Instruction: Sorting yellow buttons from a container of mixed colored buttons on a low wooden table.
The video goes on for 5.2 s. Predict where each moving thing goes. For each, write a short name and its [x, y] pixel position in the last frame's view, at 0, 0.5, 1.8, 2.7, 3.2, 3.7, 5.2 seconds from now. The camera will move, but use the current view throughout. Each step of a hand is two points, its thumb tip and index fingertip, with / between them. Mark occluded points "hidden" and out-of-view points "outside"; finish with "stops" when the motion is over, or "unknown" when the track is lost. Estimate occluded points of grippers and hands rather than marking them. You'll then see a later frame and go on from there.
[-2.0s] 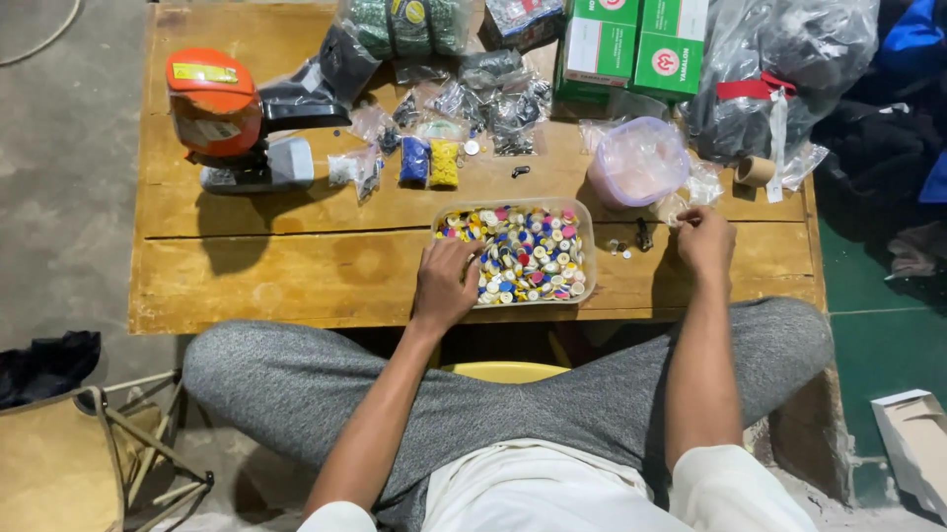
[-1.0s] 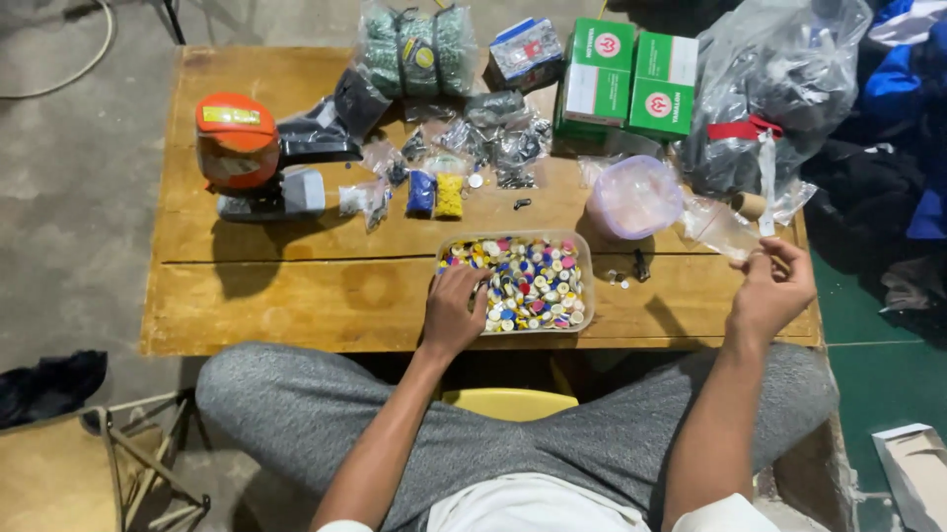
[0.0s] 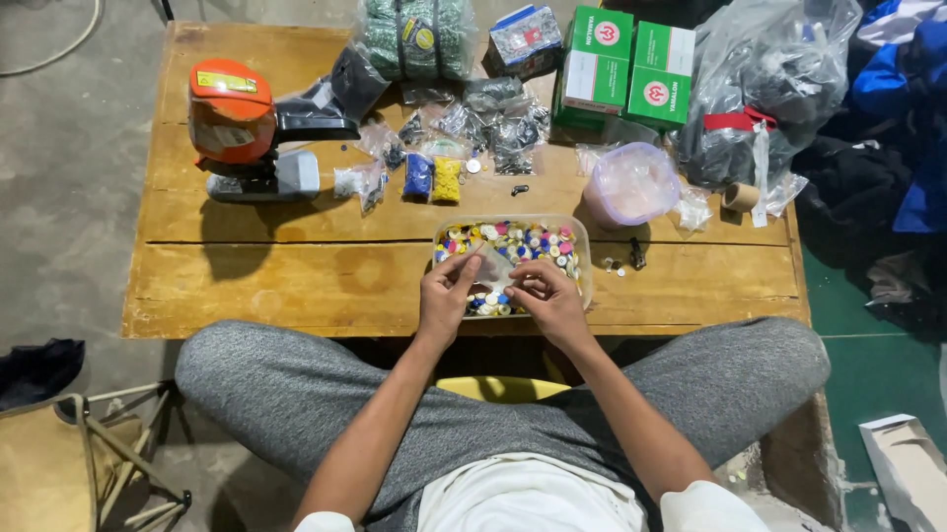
small clear plastic zip bag: [491, 267] [493, 269] [495, 295] [497, 287] [501, 291] [496, 296] [498, 283]
left hand: [482, 257]/[487, 251] [482, 254]/[489, 246] [504, 300]/[495, 289] [520, 298]/[508, 270] [522, 305]/[510, 275] [507, 308]/[504, 276] [497, 306]/[511, 257]
right hand: [506, 288]/[510, 269] [509, 283]/[517, 273] [509, 297]/[503, 292] [530, 285]/[518, 277] [533, 294]/[515, 281] [538, 309]/[515, 286] [528, 302]/[497, 284]

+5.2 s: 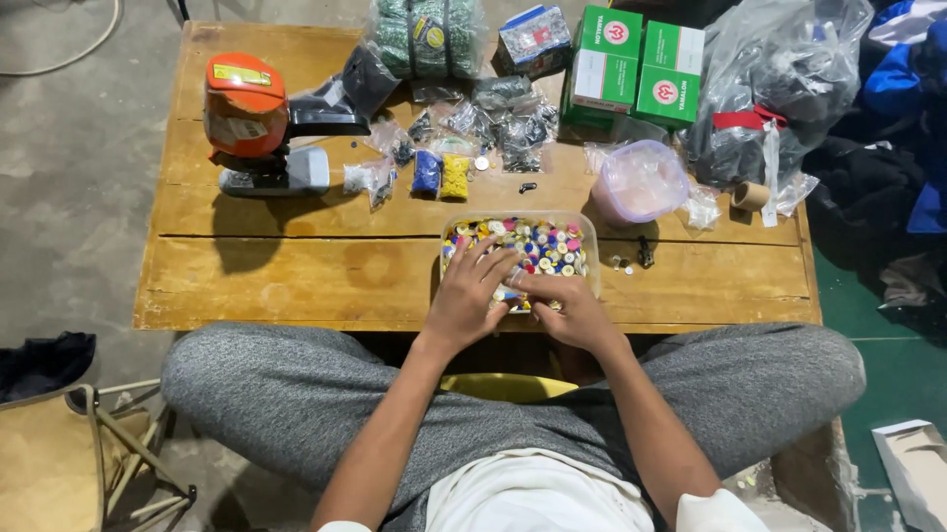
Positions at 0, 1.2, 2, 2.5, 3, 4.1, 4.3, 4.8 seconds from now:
small clear plastic zip bag: [507, 281] [493, 269] [488, 263] [483, 264] [488, 266] [498, 272] [507, 277] [506, 277]
left hand: [506, 304]/[521, 255] [510, 279]/[497, 244] [506, 275]/[486, 244] [510, 270]/[485, 239] [513, 275]/[492, 238] [520, 284]/[503, 249] [523, 290]/[511, 255] [525, 290]/[511, 256]
right hand: [537, 300]/[507, 281] [521, 285]/[513, 256] [530, 267]/[525, 250] [531, 264]/[529, 246] [546, 265]/[533, 241] [545, 257]/[544, 243] [530, 267]/[531, 252] [542, 250]/[539, 238]

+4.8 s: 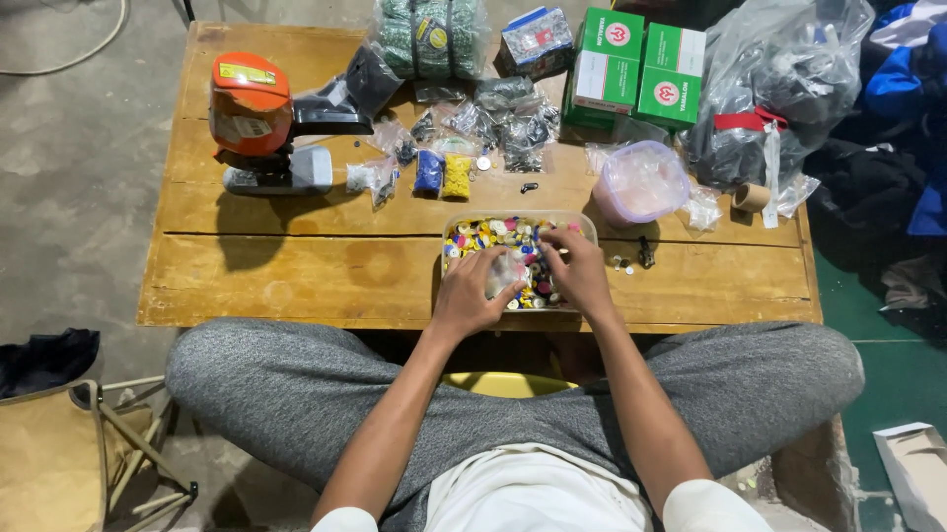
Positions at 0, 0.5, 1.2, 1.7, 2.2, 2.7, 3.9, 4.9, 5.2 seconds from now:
right hand: [541, 246]/[538, 234] [534, 268]/[531, 256] [535, 266]/[529, 253] [540, 266]/[532, 252] [547, 256]/[541, 242] [529, 266]/[528, 252] [533, 262]/[529, 248] [545, 246]/[534, 238] [544, 247]/[535, 238]

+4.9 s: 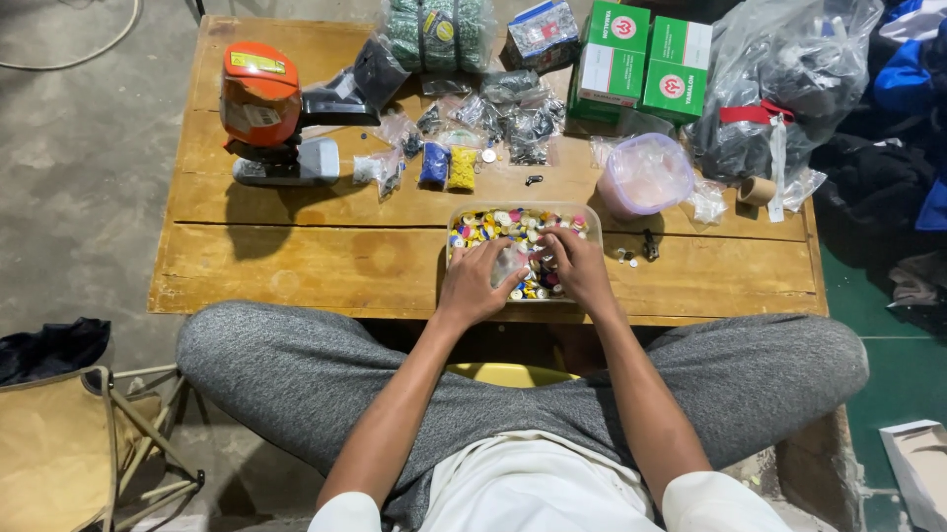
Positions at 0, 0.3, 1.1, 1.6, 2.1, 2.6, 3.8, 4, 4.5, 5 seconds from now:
left hand: [527, 275]/[513, 246] [527, 275]/[513, 246] [527, 276]/[512, 248] [526, 277]/[513, 247] [526, 279]/[515, 249] [525, 278]/[514, 248] [526, 279]/[516, 247] [515, 256]/[500, 239] [521, 265]/[500, 236] [523, 270]/[508, 240]
right hand: [549, 237]/[538, 230] [548, 238]/[539, 229] [539, 245]/[536, 238] [537, 253]/[537, 244] [536, 252]/[533, 246] [536, 257]/[529, 248] [527, 253]/[524, 242] [558, 231]/[550, 221] [532, 252]/[528, 242] [543, 253]/[532, 244]

